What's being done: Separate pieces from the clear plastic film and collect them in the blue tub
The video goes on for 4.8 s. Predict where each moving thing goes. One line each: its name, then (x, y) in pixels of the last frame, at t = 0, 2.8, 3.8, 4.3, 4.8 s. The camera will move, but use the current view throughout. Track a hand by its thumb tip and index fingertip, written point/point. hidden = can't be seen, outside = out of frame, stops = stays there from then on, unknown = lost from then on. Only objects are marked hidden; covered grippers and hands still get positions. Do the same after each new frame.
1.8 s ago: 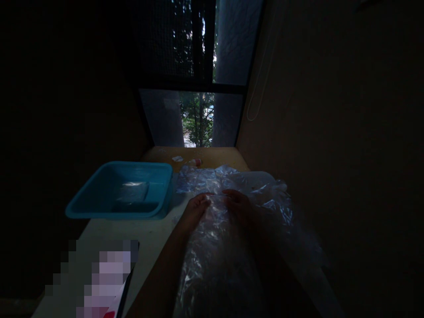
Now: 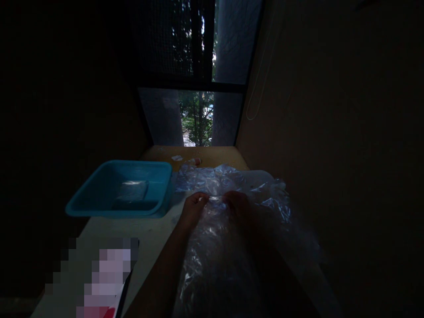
left hand: (208, 197)/(208, 200) (210, 197)/(207, 190) (208, 195)/(207, 189) (208, 194)/(206, 189) (205, 193)/(200, 185)

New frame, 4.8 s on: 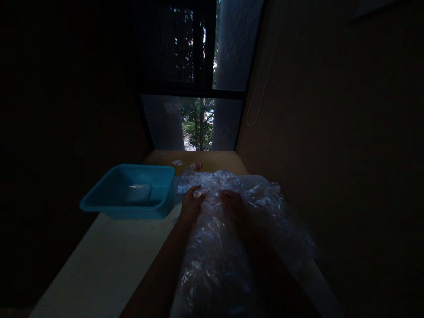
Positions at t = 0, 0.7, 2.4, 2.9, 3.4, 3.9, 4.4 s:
left hand: (207, 194)/(202, 186) (210, 199)/(210, 191) (207, 197)/(209, 195) (206, 201)/(209, 200) (205, 205)/(206, 207) (206, 195)/(207, 192) (211, 197)/(212, 201)
right hand: (219, 195)/(219, 201) (221, 196)/(220, 187) unknown

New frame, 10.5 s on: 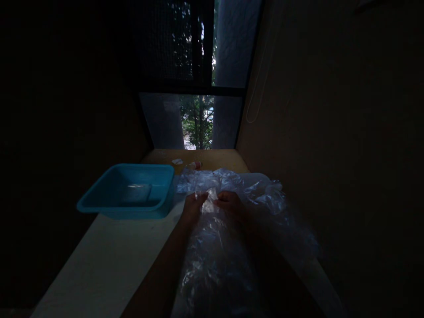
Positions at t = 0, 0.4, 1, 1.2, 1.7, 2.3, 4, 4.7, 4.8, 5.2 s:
right hand: (214, 202)/(219, 204) (219, 196)/(221, 199) (218, 197)/(222, 201) (218, 197)/(222, 201) (226, 189)/(228, 192) (223, 197)/(217, 191) (222, 192)/(219, 187) (228, 187)/(222, 186) (228, 187)/(223, 187) (223, 186)/(221, 191)

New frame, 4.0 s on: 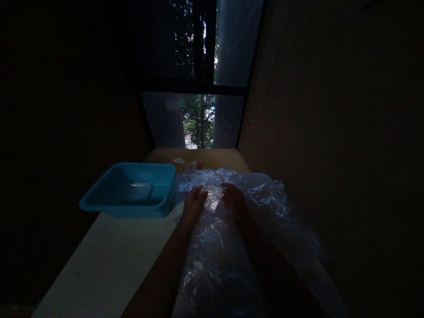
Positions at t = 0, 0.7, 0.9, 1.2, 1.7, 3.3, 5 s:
small clear plastic piece: hidden hidden hidden hidden hidden (112, 177) (130, 194)
right hand: (223, 192)/(220, 186) (230, 186)/(224, 186) (229, 186)/(224, 186) (224, 185)/(222, 190) (214, 176)/(214, 178) (207, 176)/(213, 175) (157, 177)/(159, 176)

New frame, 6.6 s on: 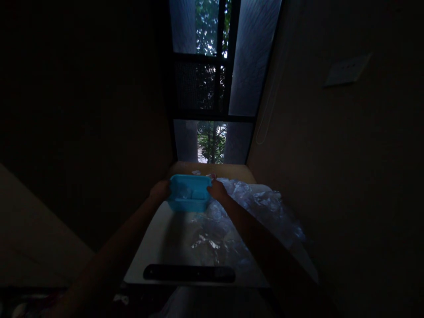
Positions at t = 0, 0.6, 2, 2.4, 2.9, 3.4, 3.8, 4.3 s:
clear plastic film: (224, 228) (224, 228) (225, 220) (222, 218) (222, 219) stops
blue plastic tub: (189, 193) hidden (176, 188) stops
right hand: (209, 188)/(209, 186) (209, 187)/(207, 188) (230, 201)/(229, 203) (233, 199)/(230, 196) (232, 200)/(230, 196) (233, 197)/(230, 200) (229, 201)/(229, 200) (230, 198)/(232, 205)

